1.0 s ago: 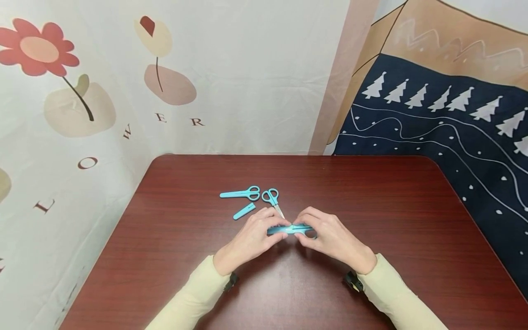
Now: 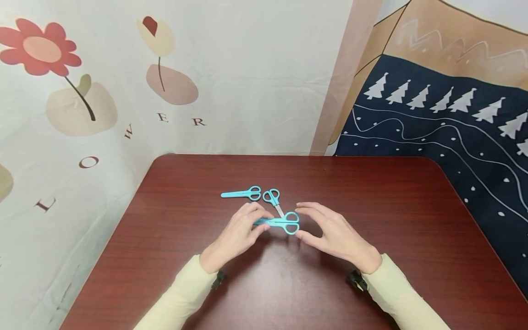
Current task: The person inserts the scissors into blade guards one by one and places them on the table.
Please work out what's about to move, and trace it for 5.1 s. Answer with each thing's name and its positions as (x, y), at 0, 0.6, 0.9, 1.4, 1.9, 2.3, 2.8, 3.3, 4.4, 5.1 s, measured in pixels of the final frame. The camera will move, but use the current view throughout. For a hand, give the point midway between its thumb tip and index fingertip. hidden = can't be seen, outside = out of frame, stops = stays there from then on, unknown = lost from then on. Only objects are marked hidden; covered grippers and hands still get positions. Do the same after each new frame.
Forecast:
blue scissors with blade guard: (279, 223) (247, 199) (241, 188) (240, 180) stops
blue-handled scissors: (276, 203) (276, 203) (276, 203) (276, 203) (276, 203) (276, 203) (276, 203) (276, 203) (276, 207) (278, 214)
left hand: (264, 225) (234, 201) (227, 189) (226, 181) (228, 182) (228, 183) (227, 180) (226, 188) (228, 215) (240, 211)
right hand: (288, 223) (298, 223) (299, 224) (300, 225) (302, 226) (302, 226) (298, 226) (287, 220) (267, 212) (274, 214)

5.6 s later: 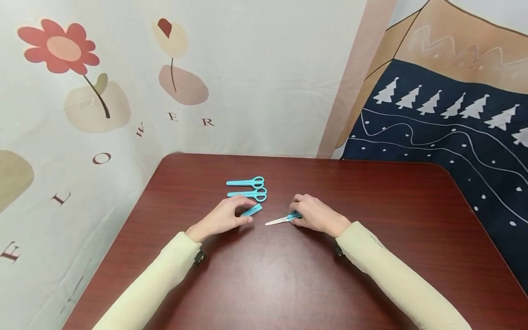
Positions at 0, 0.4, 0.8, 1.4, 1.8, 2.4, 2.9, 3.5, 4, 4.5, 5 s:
blue-handled scissors: (287, 218) (293, 222) (301, 222) (306, 225) (307, 226) (307, 226) (308, 226) (307, 225) (305, 227) stops
blue blade guard: (252, 212) (251, 212) (253, 215) (252, 221) (252, 224) (260, 223) (264, 222) (267, 223) (269, 225) (273, 227) (275, 227)
left hand: (247, 213) (249, 212) (252, 216) (250, 224) (249, 227) (257, 226) (264, 225) (266, 225) (268, 228) (272, 230) (274, 229)
right hand: (284, 220) (290, 223) (297, 224) (303, 227) (304, 229) (305, 229) (307, 228) (304, 229) (302, 231) (300, 231) (298, 229)

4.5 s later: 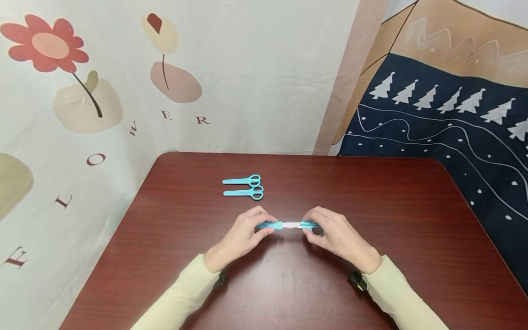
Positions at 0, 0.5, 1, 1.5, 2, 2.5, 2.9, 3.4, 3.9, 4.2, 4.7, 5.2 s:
blue-handled scissors: (300, 225) (299, 225) (298, 225) (298, 225) (297, 225) (297, 224) (297, 224) (296, 225) (296, 224) (295, 225) (291, 227) (288, 227)
blue blade guard: (270, 225) (272, 225) (274, 225) (276, 225) (278, 224) (281, 223) (281, 223) (281, 224) (282, 224) (282, 225) (279, 227) (276, 226)
left hand: (269, 229) (271, 228) (273, 228) (274, 228) (275, 227) (277, 225) (277, 225) (278, 225) (278, 226) (280, 227) (278, 230) (272, 228)
right hand: (297, 229) (295, 227) (294, 228) (293, 228) (293, 228) (293, 227) (293, 227) (293, 227) (291, 228) (289, 228) (288, 230) (282, 229)

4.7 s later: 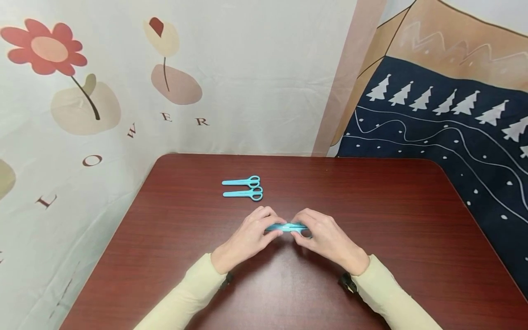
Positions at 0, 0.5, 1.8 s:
blue-handled scissors: (290, 227) (287, 227) (249, 214)
blue blade guard: (278, 227) (275, 226) (235, 213)
left hand: (277, 231) (271, 229) (231, 215)
right hand: (287, 231) (281, 230) (305, 217)

